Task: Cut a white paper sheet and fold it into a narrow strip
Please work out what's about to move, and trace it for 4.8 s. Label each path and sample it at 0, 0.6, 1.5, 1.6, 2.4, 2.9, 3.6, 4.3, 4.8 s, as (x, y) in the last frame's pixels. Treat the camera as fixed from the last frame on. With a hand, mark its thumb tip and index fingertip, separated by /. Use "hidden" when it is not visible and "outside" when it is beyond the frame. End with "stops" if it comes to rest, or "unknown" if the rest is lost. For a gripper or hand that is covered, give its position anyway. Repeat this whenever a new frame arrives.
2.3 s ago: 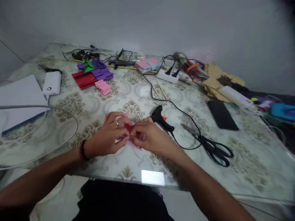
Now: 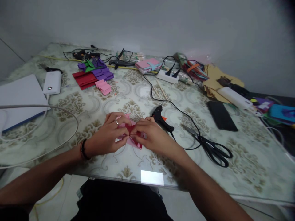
left hand: (127, 135)/(127, 138) (128, 136)/(129, 136) (124, 133)/(134, 118) (125, 135)/(134, 120) (127, 138)/(134, 122) (127, 137)/(134, 124) (131, 141)/(133, 124) (129, 141)/(136, 126) (129, 141)/(136, 127)
right hand: (132, 136)/(133, 139) (138, 128)/(135, 127) (134, 141)/(134, 122) (134, 140)/(134, 122) (133, 139)/(133, 125) (132, 139)/(132, 126) (132, 140)/(133, 137) (131, 154)/(131, 134) (133, 163)/(132, 141)

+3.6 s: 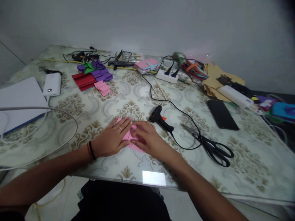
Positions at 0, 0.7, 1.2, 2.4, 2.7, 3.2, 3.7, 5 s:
pink folded origami paper: (130, 134) (132, 134) (132, 134) (136, 131) (133, 140) (130, 139) (127, 138) (130, 135)
left hand: (130, 142)/(133, 125) (129, 142)/(135, 126) (129, 141)/(136, 127) (135, 127)/(133, 129) (135, 132)/(131, 137) (133, 132)/(129, 135) (131, 128)/(124, 134) (130, 126)/(127, 129)
right hand: (132, 140)/(133, 137) (131, 155)/(130, 135) (132, 163)/(131, 142) (146, 120)/(144, 123) (136, 131)/(135, 130) (140, 126)/(143, 130) (140, 126)/(142, 129) (144, 123)/(146, 128)

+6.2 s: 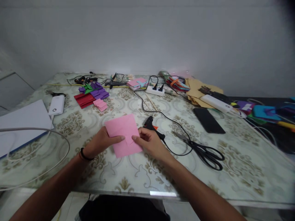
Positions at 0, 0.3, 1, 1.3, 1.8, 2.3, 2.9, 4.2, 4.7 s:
pink folded origami paper: (124, 135) (124, 136) (124, 133) (124, 133) (124, 134) (121, 128) (116, 126) (128, 132) (131, 132)
left hand: (125, 137)/(125, 129) (124, 137)/(125, 131) (125, 135)/(125, 133) (127, 137)/(126, 132) (126, 136)/(126, 133) (126, 133)/(124, 125) (123, 132)/(122, 122) (123, 132)/(124, 137) (119, 127)/(114, 137)
right hand: (132, 136)/(135, 140) (128, 141)/(127, 141) (126, 143)/(127, 145) (126, 142)/(127, 144) (126, 142)/(125, 141) (128, 139)/(130, 142) (134, 133)/(136, 138) (137, 131)/(141, 139) (136, 132)/(133, 131)

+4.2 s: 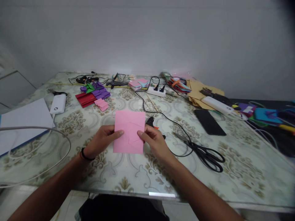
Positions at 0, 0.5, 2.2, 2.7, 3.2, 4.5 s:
pink folded origami paper: (129, 132) (132, 132) (125, 126) (127, 130) (126, 147) (119, 150)
left hand: (124, 132)/(125, 138) (121, 127)/(115, 137) (113, 120)/(114, 126) (118, 123)/(116, 130) (125, 135)/(124, 140) (119, 138)/(119, 142)
right hand: (139, 131)/(142, 139) (137, 133)/(134, 131) unknown

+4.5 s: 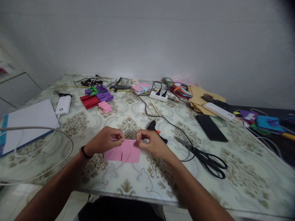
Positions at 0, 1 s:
pink folded origami paper: (123, 151) (127, 143)
left hand: (123, 140)/(123, 143) (124, 131)/(123, 135)
right hand: (138, 143)/(138, 143) (135, 138)/(134, 141)

